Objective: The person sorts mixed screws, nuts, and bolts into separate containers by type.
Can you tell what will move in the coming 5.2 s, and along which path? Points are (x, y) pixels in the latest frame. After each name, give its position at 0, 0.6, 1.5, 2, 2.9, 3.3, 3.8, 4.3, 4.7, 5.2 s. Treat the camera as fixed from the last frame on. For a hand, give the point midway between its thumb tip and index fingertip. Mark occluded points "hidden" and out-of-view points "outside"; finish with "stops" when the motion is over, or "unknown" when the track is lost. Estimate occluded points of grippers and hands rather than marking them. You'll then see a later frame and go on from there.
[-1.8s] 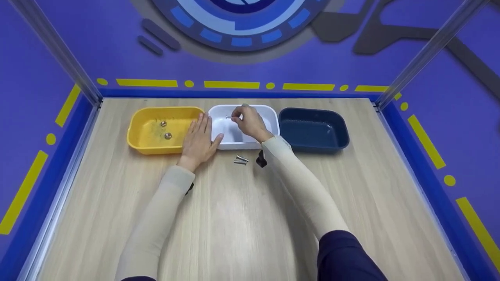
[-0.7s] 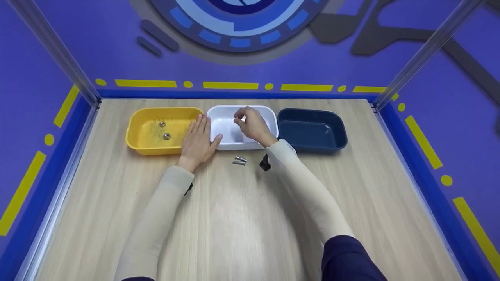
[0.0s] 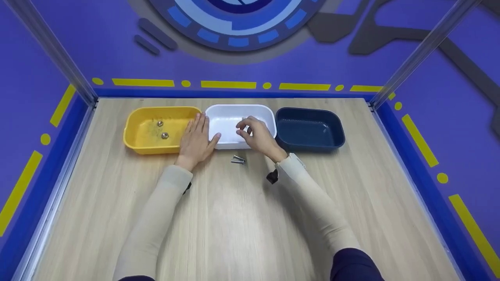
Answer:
long silver bolt: (237, 162) (237, 162) (237, 162) (237, 162) (237, 166) (237, 168) (237, 167) (237, 160) (236, 149) (238, 135)
right hand: (241, 133) (243, 147) (243, 160) (243, 163) (243, 170) (244, 170) (243, 169) (243, 162) (243, 152) (244, 139)

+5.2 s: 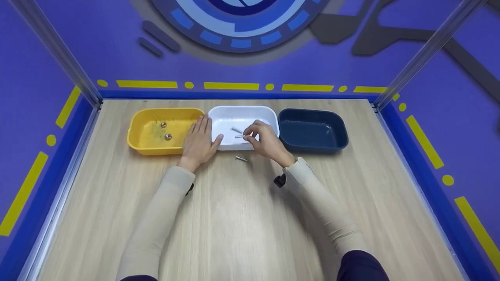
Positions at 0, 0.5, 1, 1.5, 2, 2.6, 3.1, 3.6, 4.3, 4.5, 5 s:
long silver bolt: (241, 137) (240, 123) (240, 117) (238, 123) stops
right hand: (247, 140) (246, 127) (246, 120) (247, 117) (246, 119) (247, 127) (246, 143) (246, 149) (246, 159) (245, 161) (244, 164)

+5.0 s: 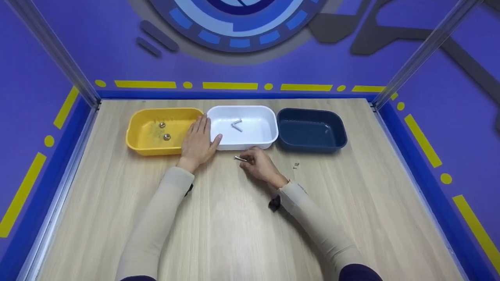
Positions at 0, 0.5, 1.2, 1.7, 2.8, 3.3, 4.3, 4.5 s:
long silver bolt: (240, 158) (239, 162) (238, 163) (238, 164) (239, 155) (238, 149) (238, 137) (239, 135)
right hand: (243, 164) (242, 166) (242, 166) (242, 167) (242, 158) (242, 153) (243, 141) (242, 139)

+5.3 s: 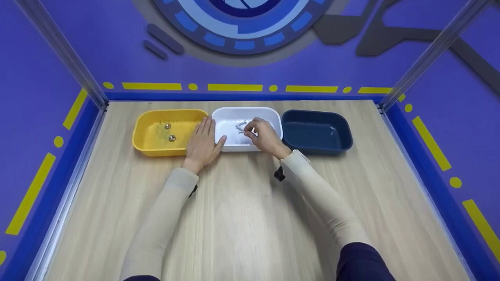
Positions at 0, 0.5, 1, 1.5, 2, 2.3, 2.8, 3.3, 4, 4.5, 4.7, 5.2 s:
right hand: (247, 136) (247, 132) (248, 131) (249, 129) (258, 128) (269, 126) (292, 126) (314, 127) (334, 133) (342, 136) (343, 138) (345, 140)

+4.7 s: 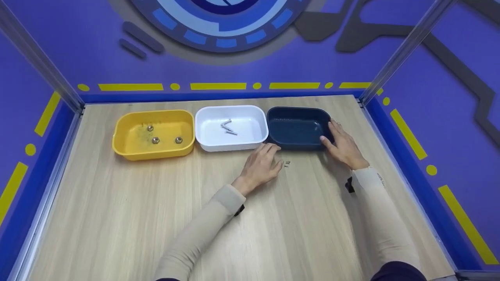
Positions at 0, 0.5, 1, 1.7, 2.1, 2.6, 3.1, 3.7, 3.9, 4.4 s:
tiny dark screw: (286, 165) (286, 165) (286, 166) (286, 166) (286, 166) (288, 165) (292, 161) (297, 144) (296, 139) (293, 128)
left hand: (284, 158) (287, 161) (288, 167) (289, 168) (289, 169) (291, 169) (296, 162) (300, 146) (300, 140) (297, 129)

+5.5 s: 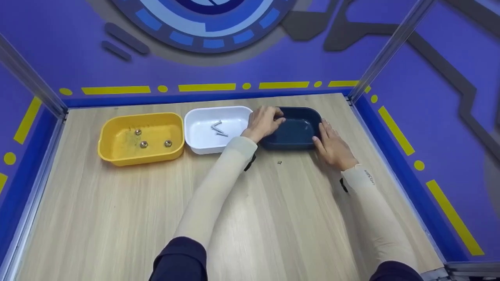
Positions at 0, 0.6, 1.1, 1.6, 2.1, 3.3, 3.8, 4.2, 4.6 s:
left hand: (287, 120) (287, 128) (286, 140) (285, 148) (285, 158) (284, 165) stops

